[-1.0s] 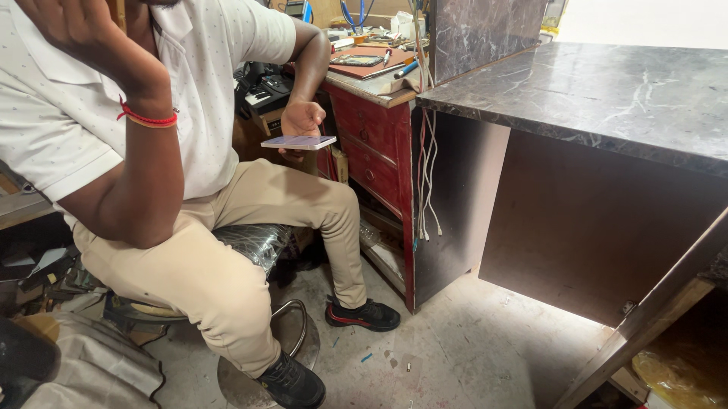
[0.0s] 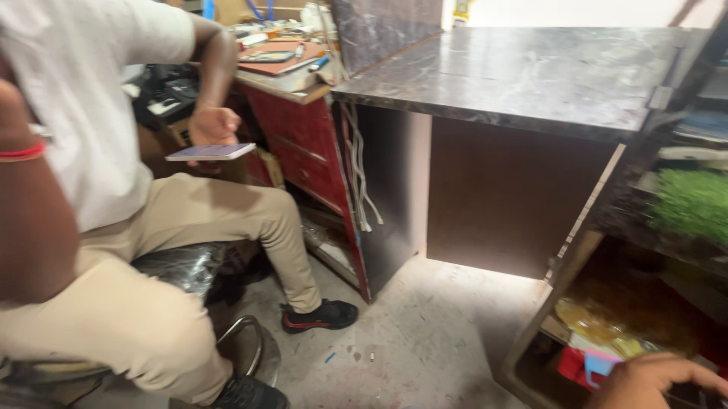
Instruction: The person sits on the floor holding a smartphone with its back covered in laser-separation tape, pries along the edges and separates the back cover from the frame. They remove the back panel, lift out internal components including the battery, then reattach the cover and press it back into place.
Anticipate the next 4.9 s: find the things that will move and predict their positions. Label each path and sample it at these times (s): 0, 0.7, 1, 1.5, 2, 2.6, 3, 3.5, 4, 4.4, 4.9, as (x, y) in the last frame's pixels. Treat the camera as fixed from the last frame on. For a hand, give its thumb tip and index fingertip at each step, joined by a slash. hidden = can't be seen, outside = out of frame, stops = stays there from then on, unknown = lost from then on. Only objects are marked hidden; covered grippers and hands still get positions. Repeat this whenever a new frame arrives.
black smartphone wrapped in rubber bands: hidden outside outside outside outside outside outside outside outside outside (683, 377)
left hand: (448, 176)/(455, 147) outside/(696, 372) (702, 408)/(701, 375) outside/(703, 393) outside/(696, 393) outside outside outside outside outside (673, 379)/(677, 361)
right hand: (652, 382)/(662, 359) outside outside outside outside outside outside outside outside outside outside

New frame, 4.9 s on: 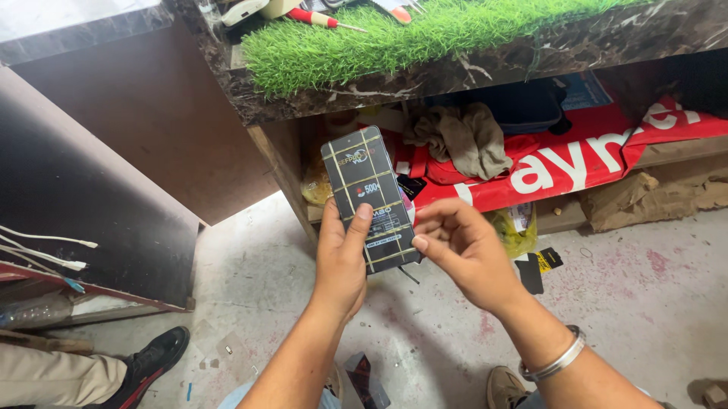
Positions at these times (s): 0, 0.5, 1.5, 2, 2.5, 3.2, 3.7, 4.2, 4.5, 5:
black smartphone wrapped in rubber bands: (371, 200) (373, 202) (376, 200) (368, 202) (373, 203) (404, 220) (413, 219) (406, 228) (405, 229) (427, 218)
left hand: (365, 208)/(366, 190) (367, 210)/(367, 194) (373, 213)/(369, 188) (354, 211)/(368, 182) (371, 218)/(371, 185) (387, 221)/(399, 223) (387, 215)/(386, 206) (391, 221)/(384, 209) (384, 218)/(376, 212) (375, 198)/(355, 185)
right hand: (423, 240)/(422, 218) (415, 247)/(418, 231) (421, 245)/(422, 205) (554, 392)/(572, 365) unknown

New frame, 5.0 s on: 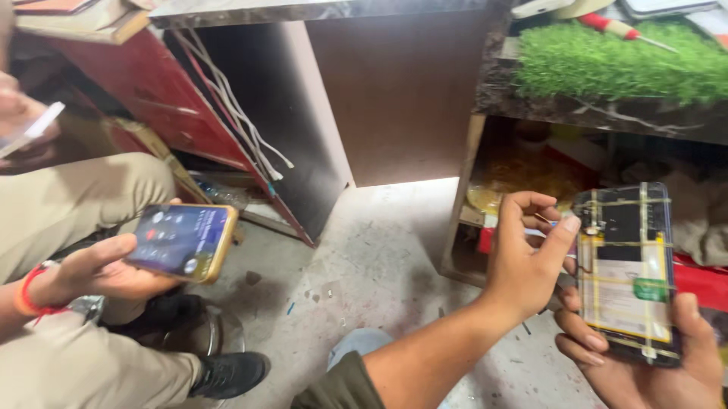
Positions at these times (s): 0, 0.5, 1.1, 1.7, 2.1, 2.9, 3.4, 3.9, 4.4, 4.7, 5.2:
black smartphone wrapped in rubber bands: (627, 273) (663, 271) (648, 280) (643, 281) (644, 282) (641, 282) (641, 283) (603, 280) (591, 281) (588, 281) (585, 283)
left hand: (573, 226)/(551, 205) (591, 231)/(605, 241) (575, 252)/(584, 243) (571, 252)/(580, 246) (573, 250)/(586, 250) (570, 249)/(580, 245) (568, 249)/(580, 245) (565, 239)/(576, 221) (564, 239)/(573, 221) (563, 237)/(571, 220) (563, 239)/(578, 221)
right hand: (695, 291)/(581, 264) (726, 285)/(601, 270) outside/(583, 283) outside/(575, 284) outside/(576, 284) outside/(576, 279) outside/(577, 283) (684, 318)/(556, 283) (661, 317)/(550, 290) (655, 316)/(546, 287) (640, 324)/(543, 291)

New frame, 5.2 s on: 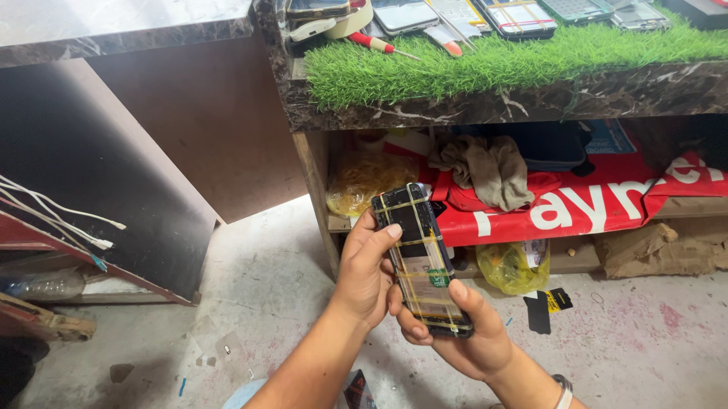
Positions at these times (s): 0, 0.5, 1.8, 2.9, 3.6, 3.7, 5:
black smartphone wrapped in rubber bands: (421, 260) (431, 235) (431, 235) (443, 228) (445, 226) (446, 226) (441, 230)
left hand: (396, 229)/(404, 209) (380, 216)/(388, 203) (387, 217)/(384, 208) (411, 236)/(396, 188) (421, 246)/(392, 183) (422, 247)/(391, 184) (411, 236)/(390, 190)
right hand: (461, 282)/(396, 278) (409, 285)/(466, 217) (418, 281)/(463, 217) stops

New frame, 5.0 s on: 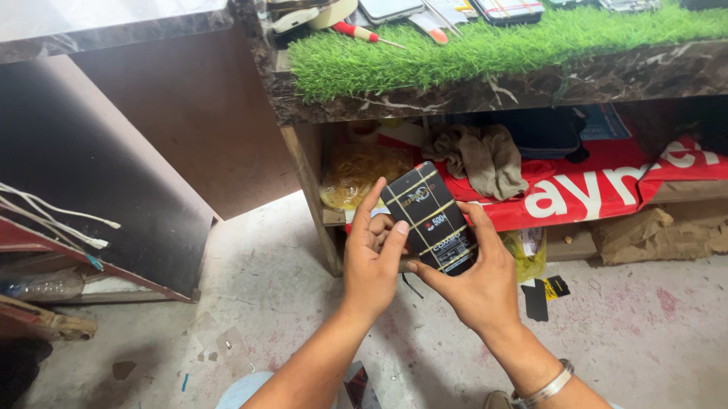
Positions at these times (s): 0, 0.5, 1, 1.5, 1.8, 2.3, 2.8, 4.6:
black smartphone wrapped in rubber bands: (432, 220) (448, 209) (440, 206) (443, 219) (431, 219) (431, 220) (430, 220) (449, 202)
left hand: (402, 226)/(381, 182) (421, 220)/(399, 181) (421, 217)/(399, 180) (413, 223)/(391, 180) (407, 226)/(384, 181) (401, 228)/(379, 180) (398, 230)/(379, 181) (421, 220)/(401, 180)
right hand: (411, 266)/(455, 204) (423, 251)/(453, 198) unknown

